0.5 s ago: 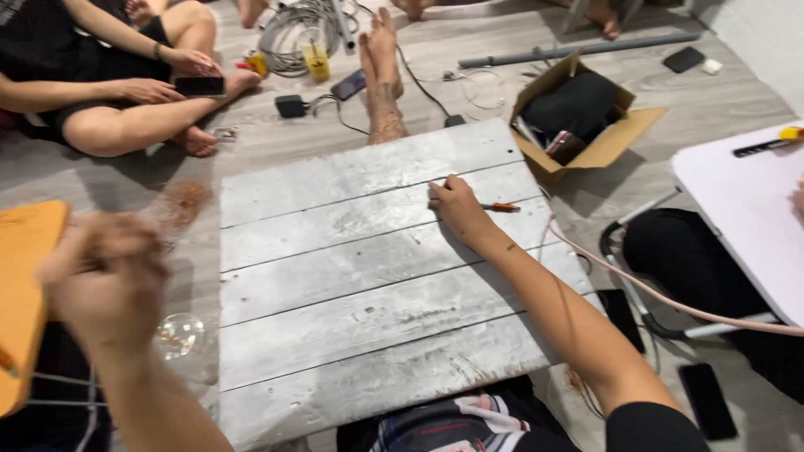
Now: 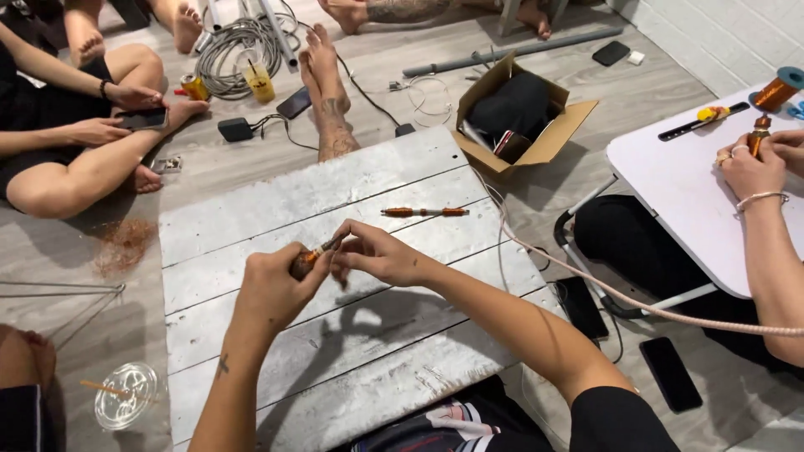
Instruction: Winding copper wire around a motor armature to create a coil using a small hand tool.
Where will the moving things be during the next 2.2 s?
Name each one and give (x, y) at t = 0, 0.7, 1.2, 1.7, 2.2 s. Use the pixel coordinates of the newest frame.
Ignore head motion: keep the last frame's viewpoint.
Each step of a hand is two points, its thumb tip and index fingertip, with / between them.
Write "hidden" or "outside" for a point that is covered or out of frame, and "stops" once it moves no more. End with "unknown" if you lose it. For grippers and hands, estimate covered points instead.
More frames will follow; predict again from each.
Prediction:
small armature wound with copper wire, with a metal shaft: (310, 257) (333, 292) (295, 254) (333, 281) (313, 264)
left hand: (328, 258)/(304, 277) (344, 300)/(316, 315) (308, 265)/(287, 282) (338, 297)/(321, 303) (314, 279)/(305, 286)
right hand: (339, 259)/(331, 253) (346, 267)/(344, 266) (332, 264)/(328, 267) (327, 256)/(323, 255) (340, 256)/(337, 251)

